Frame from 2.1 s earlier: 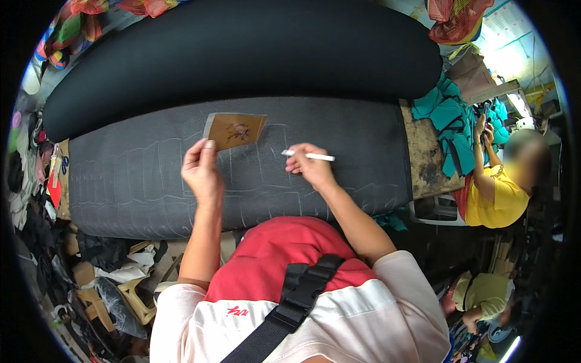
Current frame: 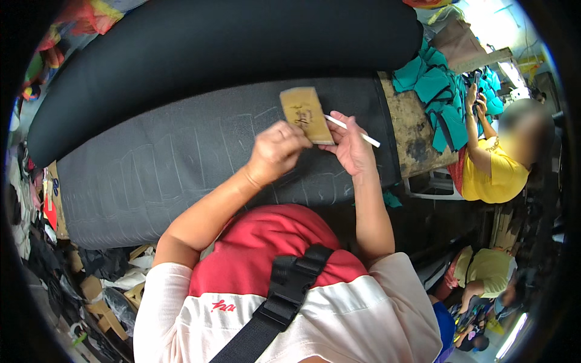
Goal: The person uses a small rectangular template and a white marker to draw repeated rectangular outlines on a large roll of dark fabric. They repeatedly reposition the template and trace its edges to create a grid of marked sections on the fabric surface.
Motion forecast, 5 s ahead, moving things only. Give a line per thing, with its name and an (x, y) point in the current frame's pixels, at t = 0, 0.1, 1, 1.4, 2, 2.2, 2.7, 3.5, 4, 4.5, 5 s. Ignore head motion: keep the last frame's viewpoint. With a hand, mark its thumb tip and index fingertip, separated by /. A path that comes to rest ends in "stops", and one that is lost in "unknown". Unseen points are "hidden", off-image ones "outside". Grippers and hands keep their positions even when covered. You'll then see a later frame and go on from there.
white marker: (352, 131) (353, 133) (327, 101) (338, 172) (373, 143) (382, 140) (347, 120) (344, 182) (396, 143) (376, 142) (362, 107)
brown cardboard template marked 7-8: (306, 115) (309, 117) (302, 139) (302, 139) (332, 138) (352, 124) (331, 138) (329, 135) (361, 132) (351, 131) (351, 133)
left hand: (295, 145)/(301, 144) (304, 155)/(307, 151) (305, 165)/(304, 134) (304, 159)/(304, 134) (322, 133)/(334, 124) (343, 169)/(351, 157) (324, 161)/(328, 132) (326, 156)/(327, 130) (360, 161)/(365, 161) (348, 159)/(356, 138) (349, 158)/(356, 139)
right hand: (354, 118)/(331, 117) (338, 126)/(328, 119) (311, 102)/(310, 103) (321, 167)/(321, 166) (372, 131)/(356, 130) (353, 142)/(357, 124) (330, 114)/(330, 113) (338, 165)/(340, 168) (386, 137)/(382, 128) (363, 139)/(367, 128) (352, 102)/(352, 101)

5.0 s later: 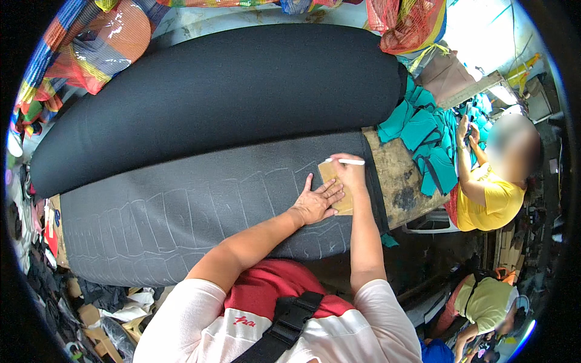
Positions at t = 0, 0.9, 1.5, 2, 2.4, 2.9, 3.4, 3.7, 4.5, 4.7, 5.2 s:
white marker: (347, 162) (367, 209) (299, 207) (265, 216) (224, 245) (246, 262) (234, 271) (205, 265) (137, 256) (143, 254) (175, 254)
brown cardboard template marked 7-8: (337, 188) (322, 182) (137, 230) (115, 247) (99, 249) (79, 240) (78, 243) (77, 246) (74, 241) stops
left hand: (335, 213)/(342, 194) (320, 207)/(324, 186) (155, 232)/(139, 227) (133, 248)/(117, 244) (109, 249)/(94, 244) (84, 237)/(76, 241) (77, 233)/(76, 237) (76, 235)/(72, 237) stops
right hand: (336, 157)/(337, 156) (356, 202)/(357, 198) (291, 204)/(293, 202) (248, 212)/(251, 210) (216, 236)/(218, 223) (234, 249)/(259, 261) (226, 258)/(228, 267) (201, 257)/(211, 261) (132, 250)/(134, 245) (140, 248)/(140, 243) (172, 249)/(173, 239)

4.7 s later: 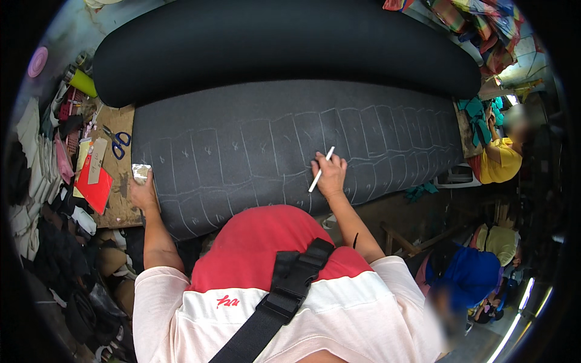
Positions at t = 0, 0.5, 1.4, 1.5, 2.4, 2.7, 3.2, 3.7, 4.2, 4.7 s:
white marker: (321, 170) (359, 166) (386, 154) (397, 161) (385, 213) (411, 192) (361, 45) (268, 25) (279, 29) (275, 14)
brown cardboard template marked 7-8: (143, 181) (142, 180) (142, 179) (142, 179) (158, 235) (171, 240) (148, 256) (94, 192) (97, 188) (94, 192)
large roll of dark fabric: (295, 49) (295, 49) (295, 49) (295, 49) (303, 82) (270, 94) (250, 70) (228, 63) (233, 60) (233, 49)
left hand: (151, 169)/(134, 178) (151, 169)/(132, 176) (150, 169)/(132, 178) (150, 169)/(133, 178) (158, 218)/(139, 219) (172, 224)/(158, 229) (145, 239)/(139, 251) (103, 177)/(87, 176) (116, 177)/(98, 175) (130, 96)/(119, 92)
right hand: (315, 164)/(319, 156) (355, 161)/(361, 150) (378, 152)/(389, 148) (388, 157)/(400, 163) (389, 206)/(387, 213) (404, 177)/(414, 183) (333, 33)/(358, 28) (242, 21)/(269, 6) (254, 20)/(281, 6) (253, 5)/outside

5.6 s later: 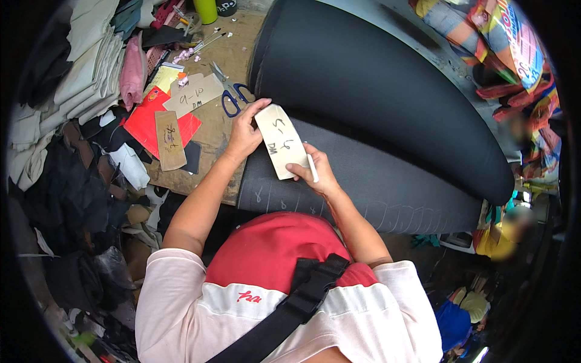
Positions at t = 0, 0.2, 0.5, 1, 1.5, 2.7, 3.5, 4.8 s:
white marker: (312, 166) (327, 186) (362, 201) (372, 216) (369, 215) (297, 169) (286, 167) (316, 148)
cardboard template marked 5-6: (281, 142) (301, 167) (343, 184) (361, 196) (360, 195) (286, 143) (277, 146) (267, 158)
large roll of dark fabric: (372, 102) (373, 112) (376, 122) (395, 125) (410, 90) (405, 81) (406, 93) (402, 85)
left hand: (269, 122)/(266, 101) (252, 111)/(236, 90) (257, 140)/(247, 113) (255, 86)/(241, 74) (338, 17)/outside (247, 149)/(235, 145) (248, 157)/(241, 160) (279, 194)/(279, 173)
right hand: (286, 165)/(289, 147) (309, 187)/(310, 170) (352, 198)/(358, 189) (366, 207)/(373, 205) (363, 208)/(371, 206) (290, 165)/(300, 149) (280, 170)/(291, 147) (302, 143)/(298, 145)

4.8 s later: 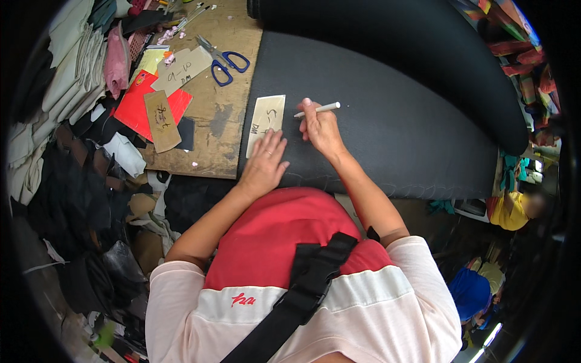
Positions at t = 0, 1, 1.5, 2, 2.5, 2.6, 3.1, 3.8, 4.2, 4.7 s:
white marker: (319, 109) (272, 87) (284, 176) (274, 171) (330, 126) (345, 121) (323, 143) (323, 121) (299, 171) (375, 136)
cardboard template marked 5-6: (266, 124) (265, 132) (264, 131) (262, 130) (266, 134) (288, 126) (293, 135) (293, 133) (294, 128) (338, 130)
left hand: (283, 163)/(281, 140) (268, 142)/(274, 121) (263, 138)/(274, 121) (262, 136)/(272, 121) (264, 107)/(268, 92) (277, 112)/(279, 108) (287, 154)/(290, 124) (286, 154)/(287, 121) (287, 149)/(285, 120) (321, 140)/(328, 143)
right hand: (302, 104)/(298, 108) (263, 93)/(264, 92) (280, 166)/(280, 163) (264, 172)/(259, 169) (308, 119)/(307, 118) (324, 108)/(318, 110) (309, 139)/(315, 125) (315, 111)/(317, 108) (289, 171)/(285, 164) (368, 128)/(357, 120)

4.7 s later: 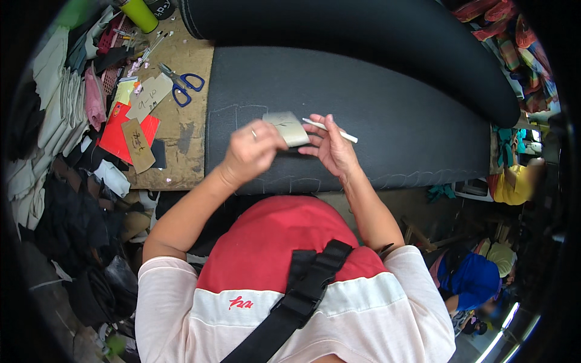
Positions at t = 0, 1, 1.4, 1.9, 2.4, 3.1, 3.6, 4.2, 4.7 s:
white marker: (330, 130) (316, 106) (302, 176) (361, 135) (322, 142) (338, 111) (341, 175) (377, 158) (385, 143)
cardboard template marked 5-6: (285, 130) (282, 141) (281, 140) (297, 130) (306, 143) (308, 143) (308, 142) (309, 141) (360, 128)
left hand: (270, 143)/(276, 144) (275, 161)/(278, 128) (272, 159)/(276, 128) (289, 116)/(295, 112) (301, 163)/(303, 128) (304, 160)/(304, 129) (305, 159)/(304, 130) (304, 157)/(304, 127) (347, 172)/(353, 155)
right hand: (320, 123)/(311, 117) (305, 104)/(303, 106) (287, 180)/(285, 178) (341, 124)/(336, 123) (315, 144)/(319, 127) (324, 109)/(324, 109) (330, 179)/(327, 175) (362, 146)/(357, 145) (363, 142)/(368, 123)

